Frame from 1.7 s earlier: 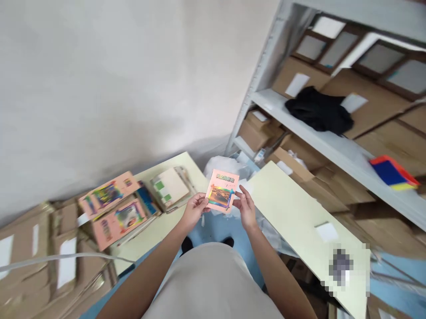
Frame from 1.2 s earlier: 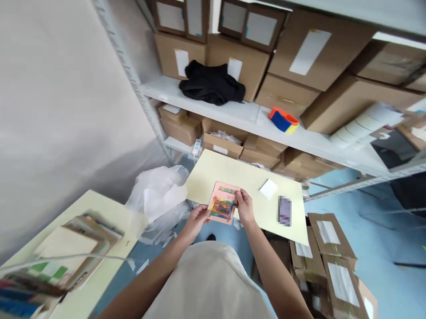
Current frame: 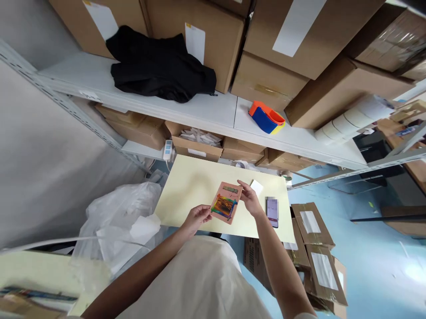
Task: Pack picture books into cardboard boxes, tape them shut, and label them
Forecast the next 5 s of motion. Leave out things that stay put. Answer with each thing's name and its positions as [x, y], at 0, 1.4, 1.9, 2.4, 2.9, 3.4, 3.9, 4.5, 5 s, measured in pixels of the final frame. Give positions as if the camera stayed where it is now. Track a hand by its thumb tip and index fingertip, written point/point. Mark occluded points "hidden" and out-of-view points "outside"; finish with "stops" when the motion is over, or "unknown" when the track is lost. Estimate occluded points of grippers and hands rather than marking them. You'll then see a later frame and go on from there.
small pink picture book: [226, 202] [240, 200] [239, 207] [242, 205] [239, 199] [230, 195] [190, 172] [186, 171] [186, 170]
left hand: [212, 211]/[211, 210] [230, 214]/[226, 210] [228, 218]/[225, 216] [231, 215]/[228, 214] [228, 208]/[226, 204] [218, 201]/[220, 194] [181, 176]/[185, 173] [178, 170]/[180, 172] [225, 156]/[226, 151]
right hand: [237, 193]/[236, 184] [256, 186]/[252, 187] [254, 194]/[251, 189] [249, 190]/[246, 188] [251, 205]/[246, 198] [241, 197]/[237, 193] [197, 173]/[198, 173] [195, 174]/[195, 173] [248, 156]/[249, 154]

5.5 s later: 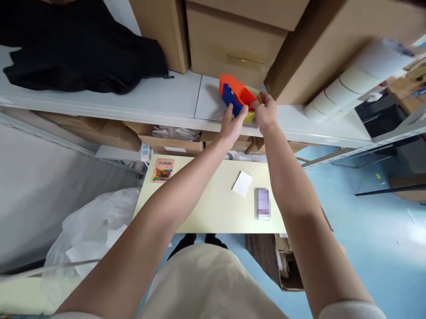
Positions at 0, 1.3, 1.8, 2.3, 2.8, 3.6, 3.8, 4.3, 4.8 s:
orange and blue tape dispenser: [238, 97] [232, 207] stops
white foam wrapping sheet: hidden hidden hidden [105, 250] [105, 250] [121, 217] [154, 217] [148, 223] [174, 213]
left hand: [244, 110]/[238, 100] [229, 220]/[224, 209] [224, 226]/[220, 218] [157, 251]/[156, 246] [107, 257]/[99, 248] [90, 259]/[105, 234] [126, 240]/[133, 227] [82, 225]/[42, 213] [172, 224]/[171, 209]

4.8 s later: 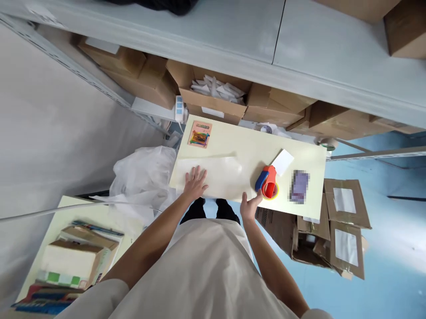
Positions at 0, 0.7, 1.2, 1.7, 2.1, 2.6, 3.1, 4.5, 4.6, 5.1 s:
small pink picture book: [200, 134] [200, 134] [210, 139] [232, 177] [232, 178] [243, 178] [223, 170] [223, 169] [222, 169] [221, 172]
white foam wrapping sheet: [212, 176] [211, 170] [211, 170] [211, 170] [211, 170] [222, 169] [216, 168] [222, 168] stops
left hand: [207, 186]/[206, 172] [199, 153]/[194, 145] [203, 150]/[204, 147] [222, 187]/[225, 174] [223, 189]/[227, 176] [240, 187]/[244, 179] [213, 170]/[215, 173] [217, 168]/[223, 175] [214, 168]/[216, 173] [209, 184]/[211, 179]
right hand: [247, 193]/[255, 188] [213, 159]/[217, 152] [218, 148]/[219, 146] [240, 185]/[241, 183] [237, 186]/[243, 180] [245, 185]/[248, 184] [226, 174]/[221, 173] [215, 175]/[220, 172] [213, 175]/[217, 171] [227, 190]/[230, 182]

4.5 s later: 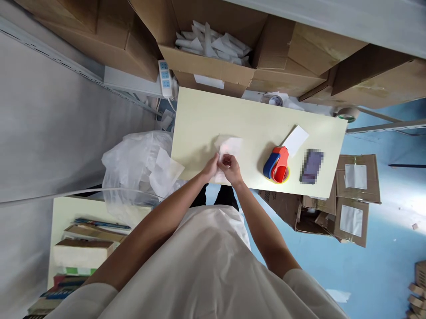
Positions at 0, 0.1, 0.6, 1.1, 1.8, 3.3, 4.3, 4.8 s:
small pink picture book: [228, 156] [227, 156] [226, 159] [203, 119] [194, 108] stops
white foam wrapping sheet: [228, 156] [226, 156] [226, 158] [203, 118] [194, 106] stops
left hand: [221, 153]/[228, 160] [217, 153]/[220, 158] [213, 171]/[213, 164] [195, 139]/[193, 134] [192, 135]/[186, 127] unknown
right hand: [219, 163]/[224, 157] [217, 162]/[221, 157] [233, 176]/[236, 167] [212, 142]/[213, 131] [208, 141]/[212, 127] [228, 193]/[225, 186] outside outside

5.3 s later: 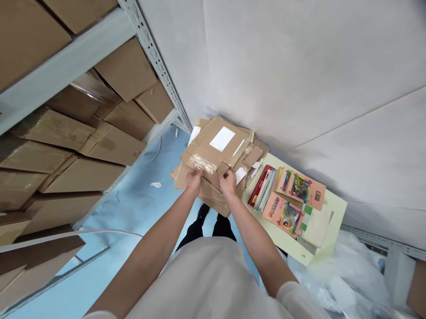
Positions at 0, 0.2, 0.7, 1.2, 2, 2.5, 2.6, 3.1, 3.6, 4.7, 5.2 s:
brown cardboard box with white label: [216, 148] [213, 153] [177, 194] [275, 299] hidden outside outside outside outside outside outside
left hand: [203, 168]/[199, 170] [195, 168]/[196, 170] [158, 192]/[154, 189] [231, 239]/[231, 209] outside outside outside outside outside outside outside
right hand: [220, 173]/[221, 175] [220, 179]/[219, 180] [219, 216]/[221, 216] [323, 315]/[318, 286] outside outside outside outside outside outside outside

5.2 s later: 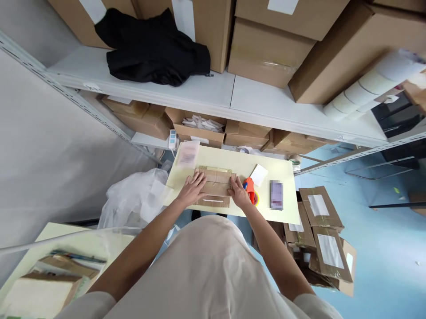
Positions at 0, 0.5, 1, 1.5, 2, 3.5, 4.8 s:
orange and blue tape dispenser: [250, 190] [248, 188] [225, 184] [230, 184] [228, 185] [234, 188] [244, 185]
brown cardboard box with white label: [214, 186] [214, 187] [211, 196] [207, 197] [207, 197] [210, 196] [211, 182]
left hand: [205, 194]/[208, 180] [205, 194]/[207, 180] [204, 202]/[206, 186] [211, 178]/[213, 181] [213, 179]/[211, 182] [204, 205]/[212, 177] [233, 196]/[232, 172]
right hand: [229, 190]/[230, 178] [240, 195]/[240, 194] [228, 176]/[236, 185] [232, 178]/[240, 187] [232, 179]/[240, 188] [234, 181]/[245, 190] [250, 180]/[258, 184]

